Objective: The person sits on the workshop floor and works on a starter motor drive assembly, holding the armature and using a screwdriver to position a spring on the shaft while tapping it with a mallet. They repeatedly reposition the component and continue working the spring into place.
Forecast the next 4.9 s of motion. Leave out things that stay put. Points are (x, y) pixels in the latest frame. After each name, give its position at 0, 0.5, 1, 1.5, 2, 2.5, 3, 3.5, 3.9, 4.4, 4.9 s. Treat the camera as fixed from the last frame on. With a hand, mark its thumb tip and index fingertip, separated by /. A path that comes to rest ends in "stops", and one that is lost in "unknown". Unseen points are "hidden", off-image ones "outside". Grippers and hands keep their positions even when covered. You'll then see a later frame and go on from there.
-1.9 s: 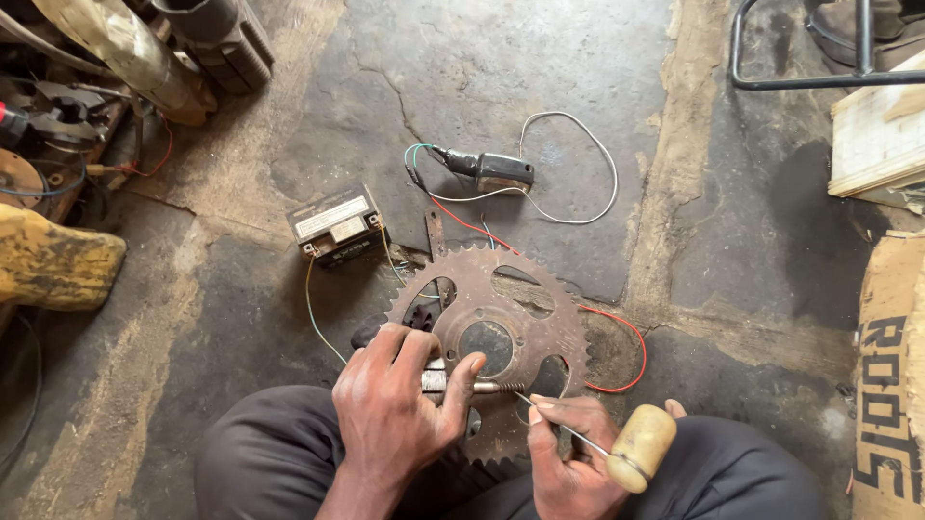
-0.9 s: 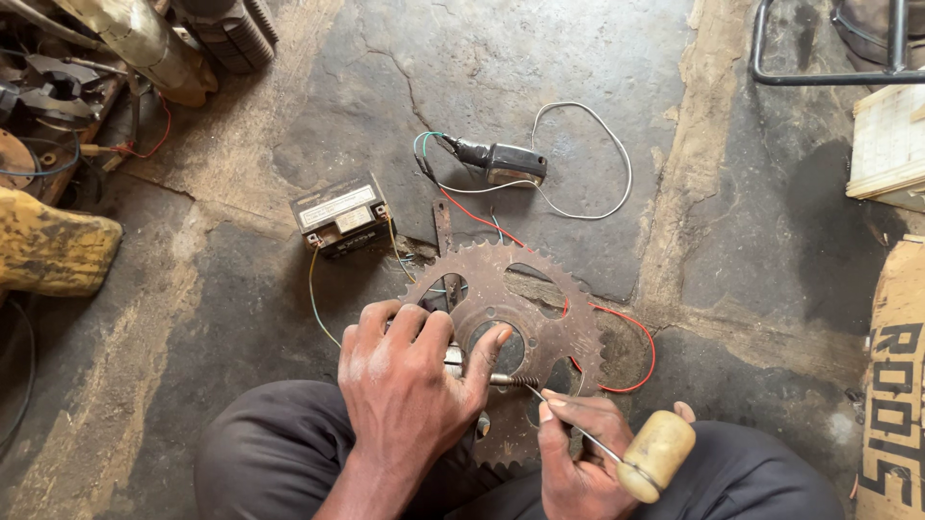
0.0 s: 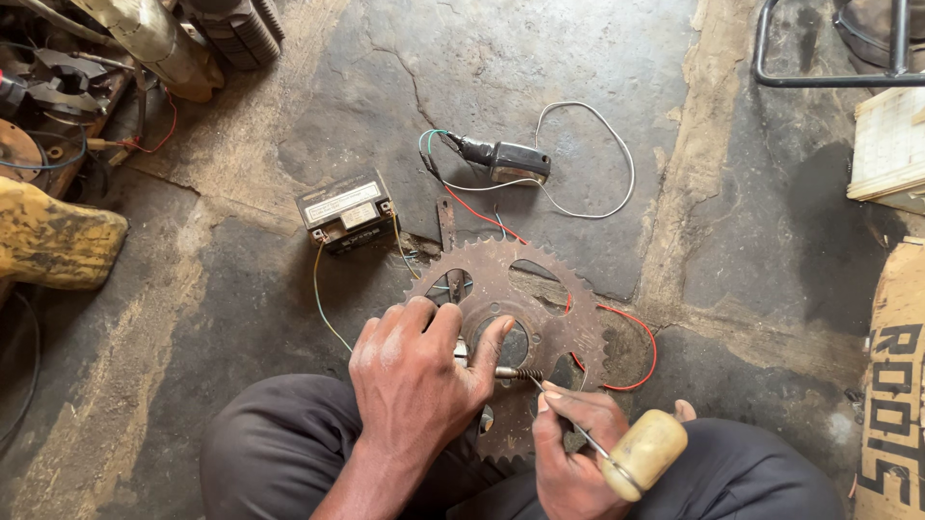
starter motor armature with splined shaft: (462, 361) (464, 364) (463, 371) (464, 370) (464, 364) (468, 356) (467, 354) (468, 354) (473, 377) stops
screwdriver with yellowish mallet-like handle: (619, 454) (624, 461) (578, 478) (628, 469) (645, 433) (642, 437) (612, 449) (622, 459) (609, 460) (617, 459) (615, 472)
left hand: (506, 324)/(450, 345) (503, 327)/(453, 343) (504, 333)/(461, 346) (498, 332)/(461, 340) (504, 326)/(462, 339) (510, 306)/(463, 316) (505, 299)/(455, 315) (509, 301)/(458, 316) (513, 386)/(474, 351) (493, 350)/(466, 367) (490, 355)/(471, 367)
right hand: (543, 399)/(553, 402) (543, 404)/(555, 406) (535, 412)/(538, 412) (556, 402)/(566, 395) (560, 404)/(574, 397) (561, 398)/(574, 392) (551, 402)/(564, 401) (548, 399)/(562, 400) (542, 396)/(557, 399) (549, 398)/(562, 399) (551, 400)/(565, 407)

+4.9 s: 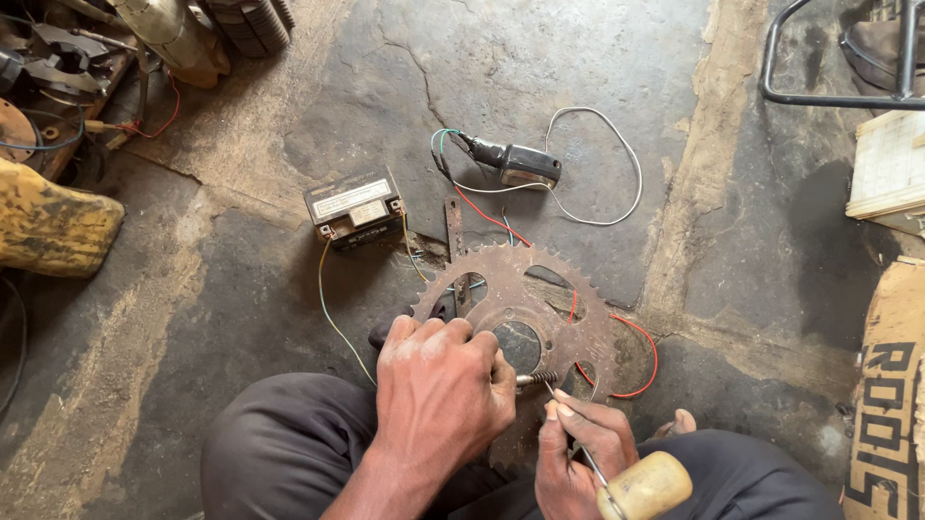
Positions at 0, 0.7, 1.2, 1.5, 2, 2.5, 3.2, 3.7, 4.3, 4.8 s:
starter motor armature with splined shaft: (480, 384) (482, 377) (482, 385) (481, 366) (482, 358) (481, 358) (481, 356) (485, 347) (480, 338) (484, 334)
screwdriver with yellowish mallet-like handle: (616, 480) (654, 450) (632, 453) (644, 452) (638, 453) (641, 460) (630, 451) (637, 457) (586, 480) (603, 470)
left hand: (496, 359)/(477, 370) (520, 345)/(488, 342) (532, 390)/(488, 346) (514, 342)/(480, 332) (508, 320)/(477, 328) (504, 319)/(478, 330) (507, 315)/(476, 322) (525, 301)/(488, 307) (529, 292)/(481, 294) (534, 293)/(487, 288)
right hand: (552, 405)/(567, 413) (575, 399)/(589, 398) (560, 400)/(571, 398) (566, 400)/(579, 399) (564, 400)/(579, 399) (565, 403)/(577, 405) (555, 401)/(565, 401) (561, 399)/(576, 398) (554, 399)/(563, 408) (558, 400)/(569, 401)

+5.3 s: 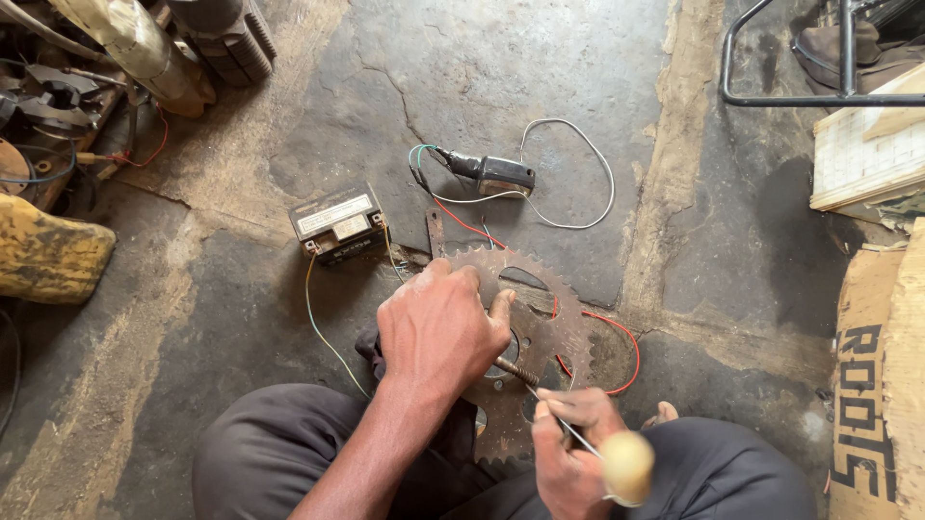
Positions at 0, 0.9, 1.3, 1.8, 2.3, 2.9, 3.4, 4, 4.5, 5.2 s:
starter motor armature with splined shaft: (468, 344) (468, 349) (461, 363) stops
screwdriver with yellowish mallet-like handle: (607, 456) (602, 441) (600, 436) (606, 455) (557, 484) (579, 462) (587, 473) (597, 472) (583, 475) (547, 499)
left hand: (510, 298)/(470, 297) (506, 349)/(482, 317) (499, 336)/(474, 328) (494, 334)/(467, 333) (493, 323)/(463, 345) (499, 324)/(467, 348) (505, 326)/(467, 344) (509, 320)/(462, 333) (503, 318)/(459, 330) (500, 306)/(454, 328)
right hand: (542, 400)/(553, 401) (532, 399)/(542, 402) (531, 396)/(544, 392) (536, 404)/(546, 403) (534, 411)/(543, 419) (543, 399)/(556, 404) (547, 401)/(559, 409) (549, 405)/(560, 410) (538, 404)/(552, 415) (518, 420)/(532, 427)

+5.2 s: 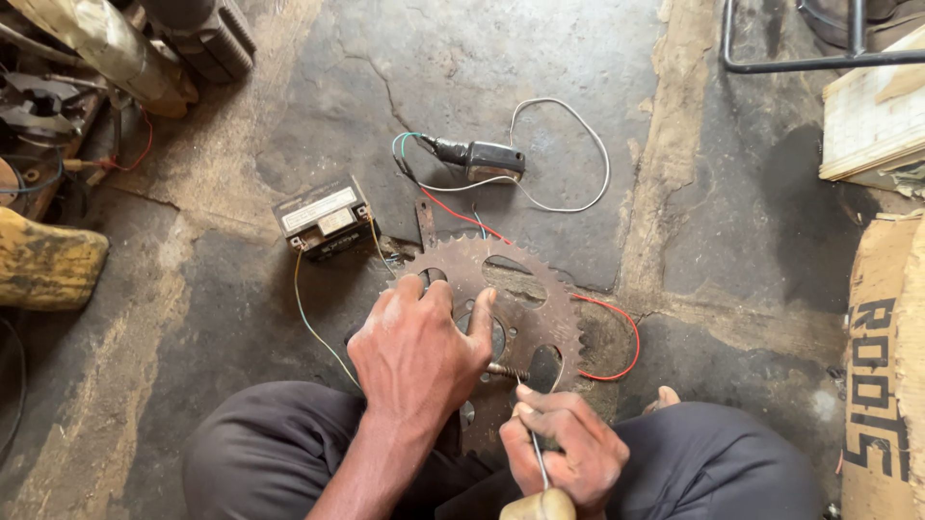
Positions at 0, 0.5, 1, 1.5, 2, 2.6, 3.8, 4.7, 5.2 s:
starter motor armature with splined shaft: (454, 358) (453, 349) (453, 354) (455, 356) (453, 360) (453, 364) (453, 357) (440, 377) (422, 384)
screwdriver with yellowish mallet-like handle: (543, 488) (561, 473) (552, 468) (544, 458) (562, 477) (550, 447) (560, 480) (539, 486) (544, 484)
left hand: (490, 296)/(444, 319) (487, 290)/(439, 308) (489, 297)/(442, 312) (485, 311)/(449, 316) (483, 309)/(450, 314) (466, 317)/(452, 312) (495, 302)/(452, 311) (481, 350)/(447, 341) (467, 378)/(426, 376)
right hand: (514, 409)/(527, 417) (533, 390)/(543, 397) (527, 390)/(540, 401) (522, 385)/(534, 400) (527, 396)/(538, 406) (540, 382)/(551, 391) (529, 399)/(540, 412) (512, 400)/(522, 411) (501, 412)/(517, 420)

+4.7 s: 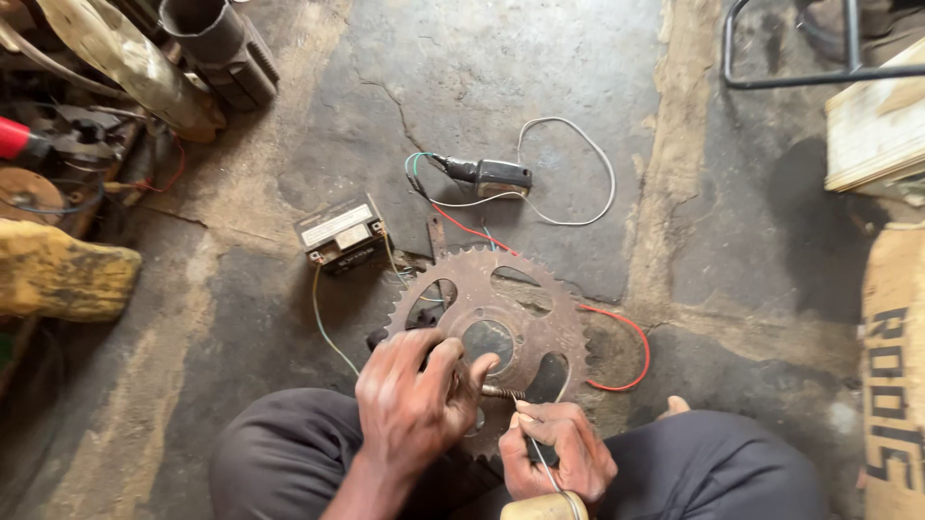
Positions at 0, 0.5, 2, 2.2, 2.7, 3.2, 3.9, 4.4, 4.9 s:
starter motor armature with splined shaft: (451, 384) (434, 392) (434, 390) (434, 390) (436, 388) (440, 384) (443, 376) (448, 372) (449, 370)
screwdriver with yellowish mallet-like handle: (549, 494) (554, 493) (572, 494) (551, 495) (554, 495) (567, 497) (567, 483) stops
left hand: (490, 359)/(457, 349) (478, 386)/(437, 383) (475, 377)/(440, 382) (475, 376)/(438, 382) (475, 373)/(438, 382) (481, 366)/(442, 381) (485, 353)/(436, 328) (486, 346)/(441, 310) (486, 345)/(441, 315)
right hand: (522, 409)/(531, 419) (511, 421)/(527, 429) (515, 427)/(530, 433) (509, 431)/(517, 431) (512, 420)/(525, 426) (517, 429)/(528, 432) (522, 407)/(538, 418) (529, 402)/(546, 417) (531, 401)/(544, 414)

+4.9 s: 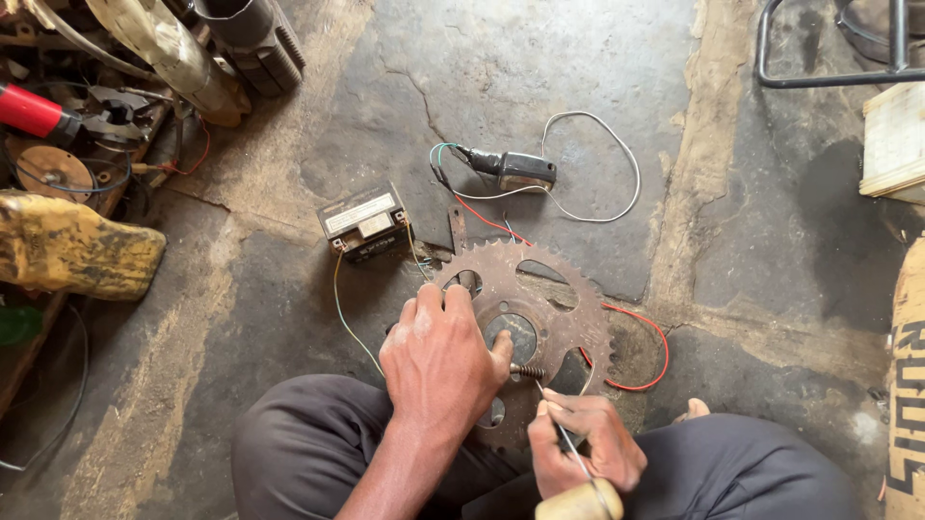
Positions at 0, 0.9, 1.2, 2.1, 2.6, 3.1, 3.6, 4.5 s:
left hand: (505, 339)/(461, 308) (519, 333)/(465, 308) (513, 374)/(474, 324) (504, 360)/(468, 353) (502, 356)/(462, 360) (504, 351)/(460, 350) (504, 344)/(460, 332) (511, 326)/(470, 298)

